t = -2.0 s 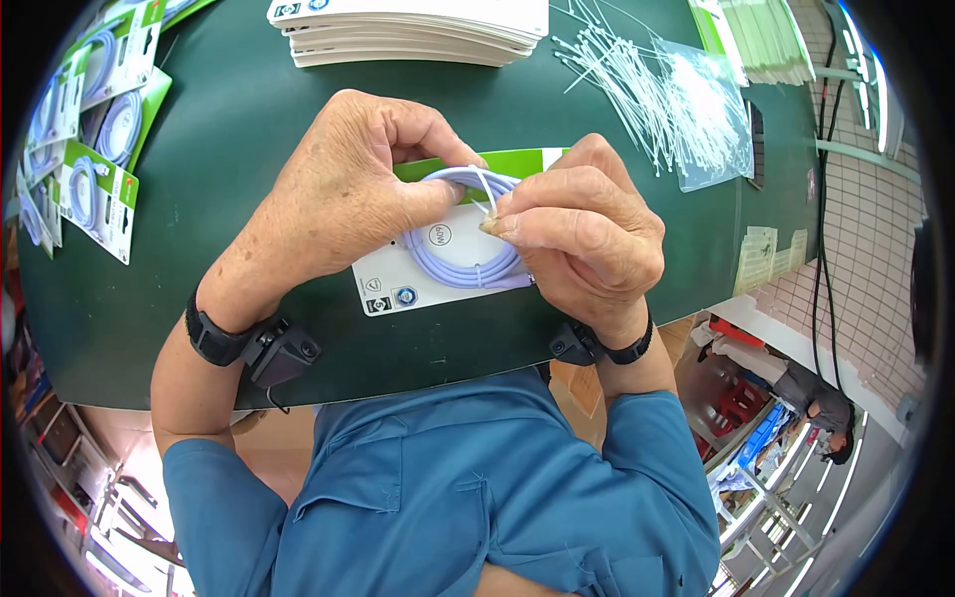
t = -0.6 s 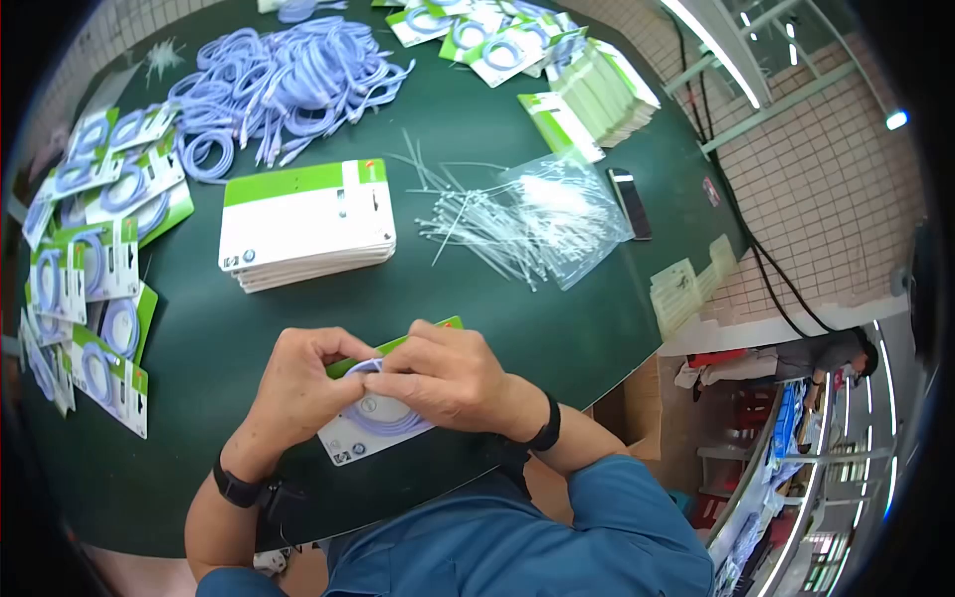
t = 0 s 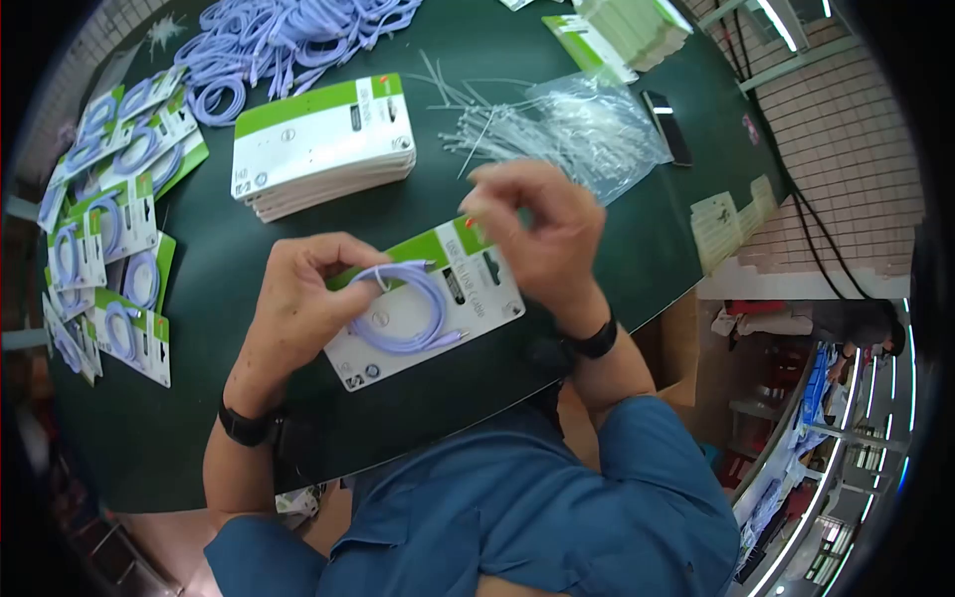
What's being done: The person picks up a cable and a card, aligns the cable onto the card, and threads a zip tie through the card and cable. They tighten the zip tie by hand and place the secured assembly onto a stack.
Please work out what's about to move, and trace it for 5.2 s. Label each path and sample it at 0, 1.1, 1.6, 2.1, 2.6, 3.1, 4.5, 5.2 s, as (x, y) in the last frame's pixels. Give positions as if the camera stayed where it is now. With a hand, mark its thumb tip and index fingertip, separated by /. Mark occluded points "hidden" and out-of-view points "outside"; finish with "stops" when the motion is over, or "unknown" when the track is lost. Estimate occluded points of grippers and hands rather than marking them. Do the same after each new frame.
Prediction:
green and white packaging card: (424, 303) (433, 318) (444, 317) (454, 317) (442, 296) (393, 208) (427, 230) (436, 244)
coiled lavender cable: (400, 309) (408, 328) (414, 324) (428, 324) (414, 310) (381, 239) (428, 260) (434, 267)
white zip tie: (380, 281) (412, 298) (411, 278) (411, 277) (410, 262) hidden hidden hidden
left hand: (375, 286)/(387, 270) (383, 315)/(413, 276) (411, 335)/(431, 298) (416, 335)/(421, 312) (395, 309)/(398, 293) (365, 230)/(346, 186) (439, 236)/(435, 209) (445, 238)/(438, 213)
right hand: (462, 218)/(470, 186) (415, 272)/(422, 259) (427, 258)/(431, 256) (430, 259)/(432, 257) (428, 249)/(432, 249) (447, 207)/(424, 189) (446, 215)/(413, 201) (453, 196)/(424, 196)

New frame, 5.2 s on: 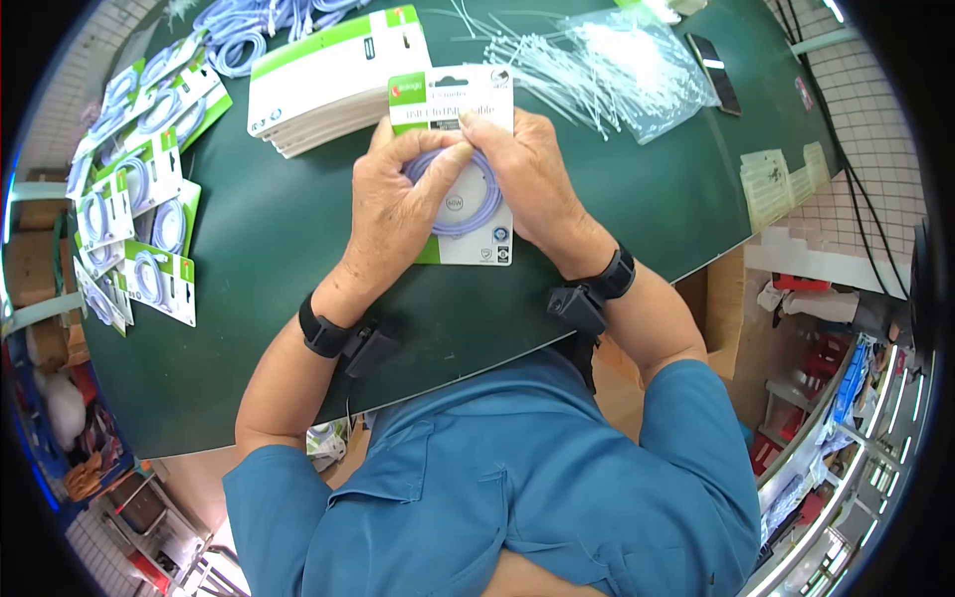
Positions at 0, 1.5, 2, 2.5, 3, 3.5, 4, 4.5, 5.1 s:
green and white packaging card: (454, 167) (394, 144) (402, 148) (398, 136) (370, 141) (387, 150) (401, 171) (364, 193) (361, 240)
coiled lavender cable: (452, 191) (407, 151) (412, 161) (407, 148) (383, 156) (403, 172) (415, 194) (389, 204) hidden
white zip tie: hidden hidden hidden hidden hidden hidden (366, 141) (323, 154) (280, 186)
white zip tie: hidden hidden hidden hidden hidden hidden hidden (558, 115) (468, 170)
left hand: (463, 160)/(456, 136) (389, 149)/(367, 97) (395, 144)/(349, 137) (381, 122)/(334, 90) (352, 154)/(350, 133) (389, 178)/(383, 136) (380, 172)/(407, 169) (336, 206)/(373, 179) (365, 263)/(352, 233)
right hand: (470, 116)/(442, 119) (437, 157)/(435, 127) (437, 167)/(434, 135) (436, 160)/(433, 126) (522, 82)/(515, 70) (531, 84)/(532, 83) (559, 86)/(559, 86) (567, 123)/(574, 122) (465, 163)/(458, 156)

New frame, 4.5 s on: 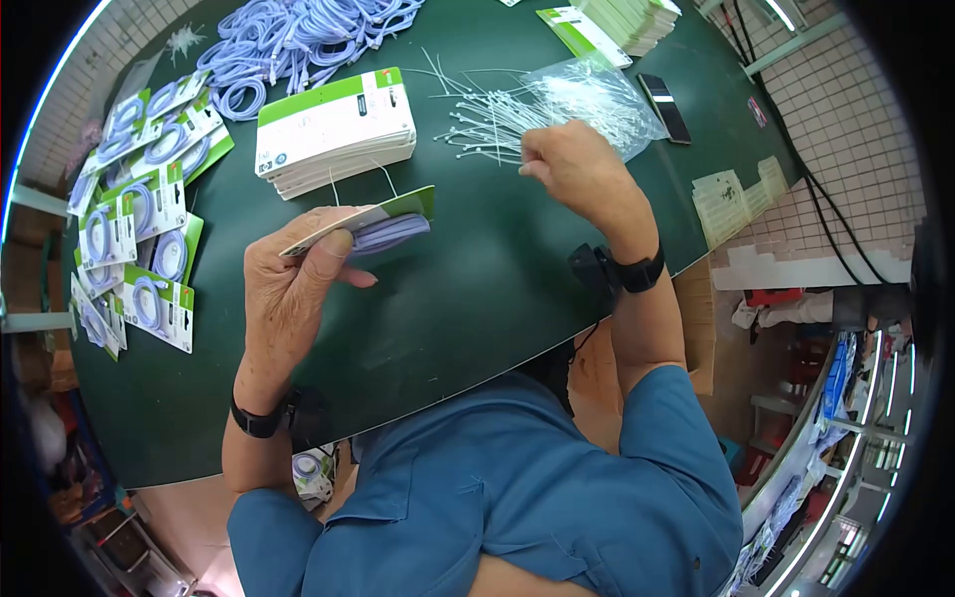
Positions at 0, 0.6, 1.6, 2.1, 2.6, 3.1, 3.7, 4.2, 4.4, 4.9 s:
green and white packaging card: (366, 224) (359, 265) (327, 281) (364, 284) (368, 273) (357, 268) (351, 234) (350, 248) (347, 249) (341, 242)
coiled lavender cable: (385, 233) hidden hidden hidden (384, 288) (358, 291) (354, 239) (353, 250) (351, 250) (347, 257)
white zip tie: (334, 191) (294, 217) hidden hidden hidden hidden hidden hidden hidden hidden
white zip tie: (519, 161) (445, 209) (428, 302) (382, 254) (378, 206) (340, 187) (321, 175) (308, 166) (342, 223) (340, 227)
left hand: (346, 232)/(371, 214) (362, 285)/(352, 258) (356, 305)/(336, 306) (370, 306)/(359, 300) (348, 278)/(342, 269) (301, 240)/(302, 218) (300, 197)/(308, 171) (305, 208)/(314, 182) (312, 216)/(313, 188) (317, 216)/(314, 188)
right hand: (527, 167)/(533, 166) (442, 203)/(437, 197) (388, 305)/(380, 292) (387, 283)/(386, 274) (391, 273)/(390, 267) (353, 224)/(344, 224) (403, 159)/(405, 136) (366, 227)/(342, 228) (361, 223)/(346, 219) (360, 227)/(365, 219)

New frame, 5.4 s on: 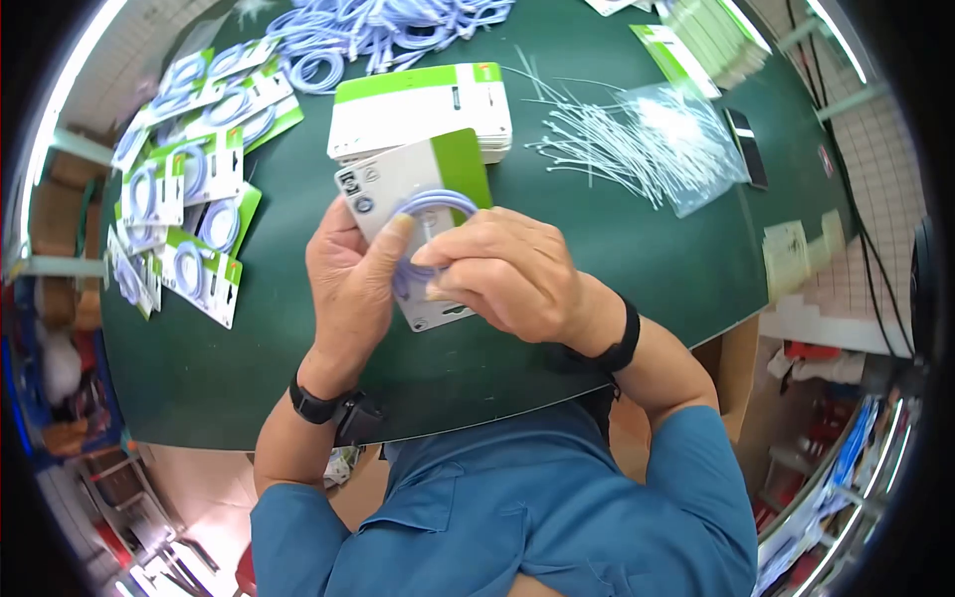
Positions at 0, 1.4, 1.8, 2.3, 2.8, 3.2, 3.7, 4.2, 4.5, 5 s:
green and white packaging card: (422, 227) (432, 241) (443, 248) (454, 264) (449, 254) (448, 253) (451, 259) (447, 263) (455, 264) (480, 276)
coiled lavender cable: (437, 236) (438, 244) (446, 250) (459, 261) (451, 253) (451, 254) (457, 263) (455, 266) (462, 271) (483, 288)
white zip tie: (428, 239) (445, 265) (451, 241) (461, 196) (449, 227) (447, 224) (457, 228) (459, 235) (460, 245) (480, 269)
left hand: (394, 218)/(388, 182) (411, 220)/(408, 186) (424, 227)/(421, 190) (440, 233)/(437, 199) (430, 231)/(426, 195) (430, 233)/(426, 198) (446, 244)/(436, 206) (448, 243)/(436, 206) (451, 249)/(437, 204) (468, 270)/(450, 219)
right hand: (437, 287)/(451, 279) (429, 280)/(450, 269) (438, 250)/(460, 240) (466, 202)/(455, 188) (470, 243)/(452, 237) (467, 239)/(451, 233) (464, 222)/(450, 214) (467, 225)/(453, 214) (497, 192)/(494, 173) (481, 224)/(481, 229)

